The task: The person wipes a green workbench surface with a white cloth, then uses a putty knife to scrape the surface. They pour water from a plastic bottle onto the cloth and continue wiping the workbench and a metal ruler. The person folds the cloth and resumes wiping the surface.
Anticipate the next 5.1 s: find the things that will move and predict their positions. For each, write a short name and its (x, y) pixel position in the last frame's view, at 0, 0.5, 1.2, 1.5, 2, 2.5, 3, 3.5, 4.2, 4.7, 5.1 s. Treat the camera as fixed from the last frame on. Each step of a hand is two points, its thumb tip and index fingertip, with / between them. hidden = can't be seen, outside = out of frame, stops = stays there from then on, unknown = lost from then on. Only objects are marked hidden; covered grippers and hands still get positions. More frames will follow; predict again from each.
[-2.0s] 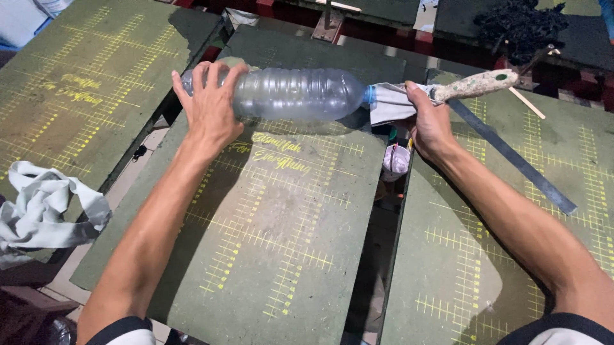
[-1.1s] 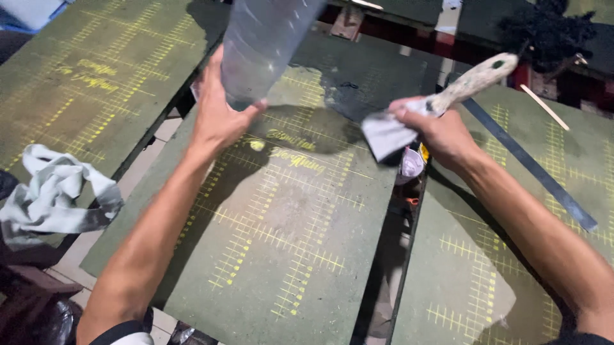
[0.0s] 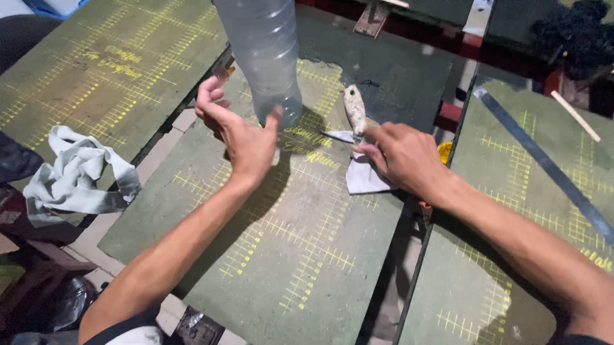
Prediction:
clear plastic bottle: (267, 43) (267, 43) (267, 43) (267, 43) (267, 43) (267, 43) (285, 19) (326, 72) (311, 87) (305, 90) (303, 89)
rusty putty knife: (355, 125) (361, 143) (323, 175) (324, 165) stops
small white cloth: (367, 173) (371, 179) (406, 148) (383, 143) (374, 138) (408, 127) (410, 93) (438, 83) (417, 113) (414, 113) (411, 117)
left hand: (279, 111)/(213, 79) (359, 130)/(371, 126) (304, 184)/(308, 161) (381, 165)/(364, 131) (382, 126)/(373, 119) (358, 135)/(346, 108) (310, 77)/(242, 29) (269, 107)/(280, 50) (268, 106)/(278, 58) (260, 110)/(279, 60) (255, 112)/(277, 59)
right hand: (362, 148)/(368, 137) (374, 147)/(377, 147) (405, 99)/(404, 97) (381, 145)/(387, 118) (367, 144)/(371, 128) (399, 100)/(404, 109) (418, 80)/(439, 69) (462, 51)/(421, 54) (408, 100)/(418, 105) (413, 99)/(404, 91) (413, 103)/(403, 97)

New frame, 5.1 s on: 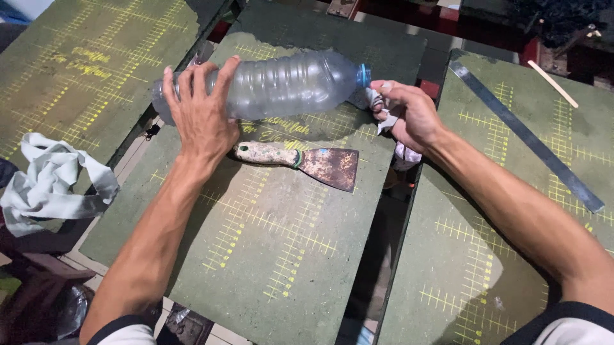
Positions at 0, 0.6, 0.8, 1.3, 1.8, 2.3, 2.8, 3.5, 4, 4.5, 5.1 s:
clear plastic bottle: (264, 88) (262, 91) (261, 90) (262, 89) (259, 82) (255, 78) (256, 64) (256, 62) stops
left hand: (221, 115)/(234, 59) (219, 112)/(235, 61) (212, 113)/(234, 60) (219, 108)/(235, 59) (204, 100)/(238, 48) (205, 89)/(245, 41) (203, 77)/(253, 27) (199, 69)/(263, 16) (189, 63)/(265, 12) (196, 54)/(268, 11) (197, 58)/(266, 13)
right hand: (383, 93)/(372, 88) (377, 93)/(372, 83) (379, 92)/(370, 84) (372, 91)/(368, 85) (369, 93)/(363, 85) (366, 95)/(363, 87) stops

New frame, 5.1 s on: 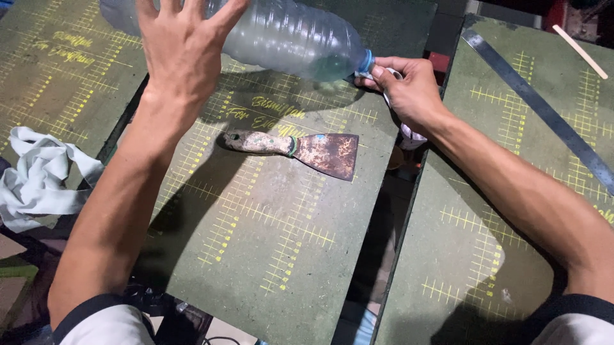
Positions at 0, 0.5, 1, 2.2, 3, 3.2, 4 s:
clear plastic bottle: (242, 31) (248, 36) (233, 4) (144, 16) (126, 28) (85, 44) (53, 66)
small white cloth: (384, 80) (386, 70) (394, 41) (408, 89) (397, 116) (401, 110) (400, 115)
left hand: (180, 31)/outside (187, 65)/outside (247, 73)/outside (228, 91)/(140, 51) (213, 96)/(119, 57) (189, 104)/(94, 74) (163, 120)/(68, 122)
right hand: (371, 70)/(364, 63) (378, 56)/(373, 46) (390, 36)/(386, 23) (396, 99)/(392, 89) (393, 119)/(389, 115) (396, 106)/(394, 101) (394, 128)/(390, 116)

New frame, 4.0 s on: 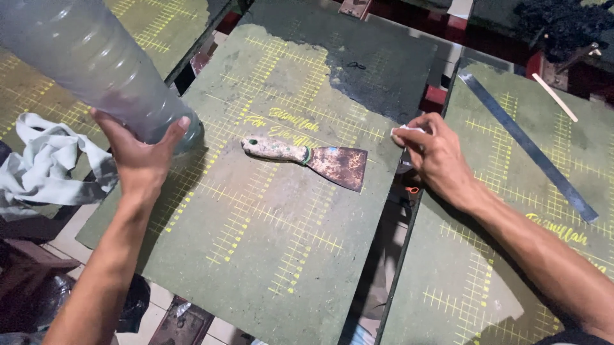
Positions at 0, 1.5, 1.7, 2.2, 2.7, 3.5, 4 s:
clear plastic bottle: (88, 59) (93, 51) (97, 55) (92, 57) (53, 49) (40, 59) (24, 47)
small white cloth: (403, 134) (399, 135) (405, 132) (404, 131) (401, 148) (353, 112) (390, 123)
left hand: (182, 120)/(90, 113) (193, 126)/(109, 101) (194, 129)/(108, 104) (194, 133)/(106, 100) (171, 113)/(70, 90) (147, 104)/(45, 90) (139, 100)/(27, 97)
right hand: (397, 145)/(393, 135) (395, 129)/(395, 122) (398, 116)/(398, 109) (396, 123)/(396, 118) (396, 136)/(394, 129) (348, 109)/(346, 101) (381, 96)/(375, 90)

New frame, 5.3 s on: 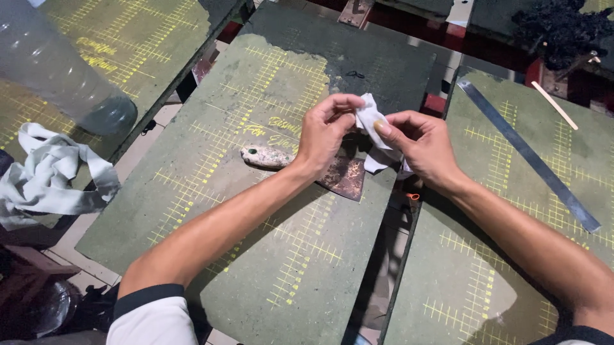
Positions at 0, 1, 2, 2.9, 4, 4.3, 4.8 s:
small white cloth: (377, 134) (430, 106) (402, 133) (379, 121) (379, 121) (381, 128) (378, 124)
left hand: (358, 112)/(361, 95) (401, 101)/(397, 97) (384, 122)/(389, 121) (340, 120)/(344, 117) (354, 140)/(340, 114) (353, 143)/(339, 115) (350, 131)/(340, 123)
right hand: (375, 126)/(380, 120) (445, 73)/(447, 72) (401, 143)/(399, 134) (388, 117)/(382, 122) (382, 120)/(385, 122) (382, 126)/(386, 128) (378, 125)/(380, 120)

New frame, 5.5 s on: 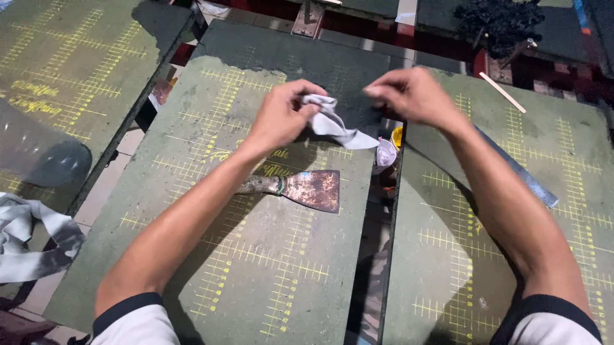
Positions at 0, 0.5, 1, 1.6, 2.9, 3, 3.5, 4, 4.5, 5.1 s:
small white cloth: (332, 123) (313, 114) (317, 115) (312, 123) (319, 107) (321, 111) (339, 106) (346, 118) (333, 107) (338, 126)
metal ruler: (499, 151) (499, 151) (475, 133) hidden hidden hidden hidden hidden (385, 287) (328, 261)
left hand: (313, 112)/(324, 98) (301, 95)/(306, 86) (311, 94)/(309, 82) (324, 102)/(308, 94) (316, 91)/(316, 73) (336, 105)/(313, 79) (316, 80)/(332, 77) (336, 109)/(337, 90) (318, 89)/(332, 94) (334, 109)/(329, 100)
right hand: (376, 92)/(370, 89) (432, 94)/(435, 94) (425, 97)/(435, 81) (403, 90)/(386, 70) (357, 98)/(347, 94) (356, 97)/(347, 93) (353, 92)/(353, 79) (367, 80)/(363, 82) (347, 111)/(348, 115) (381, 138)/(370, 99)

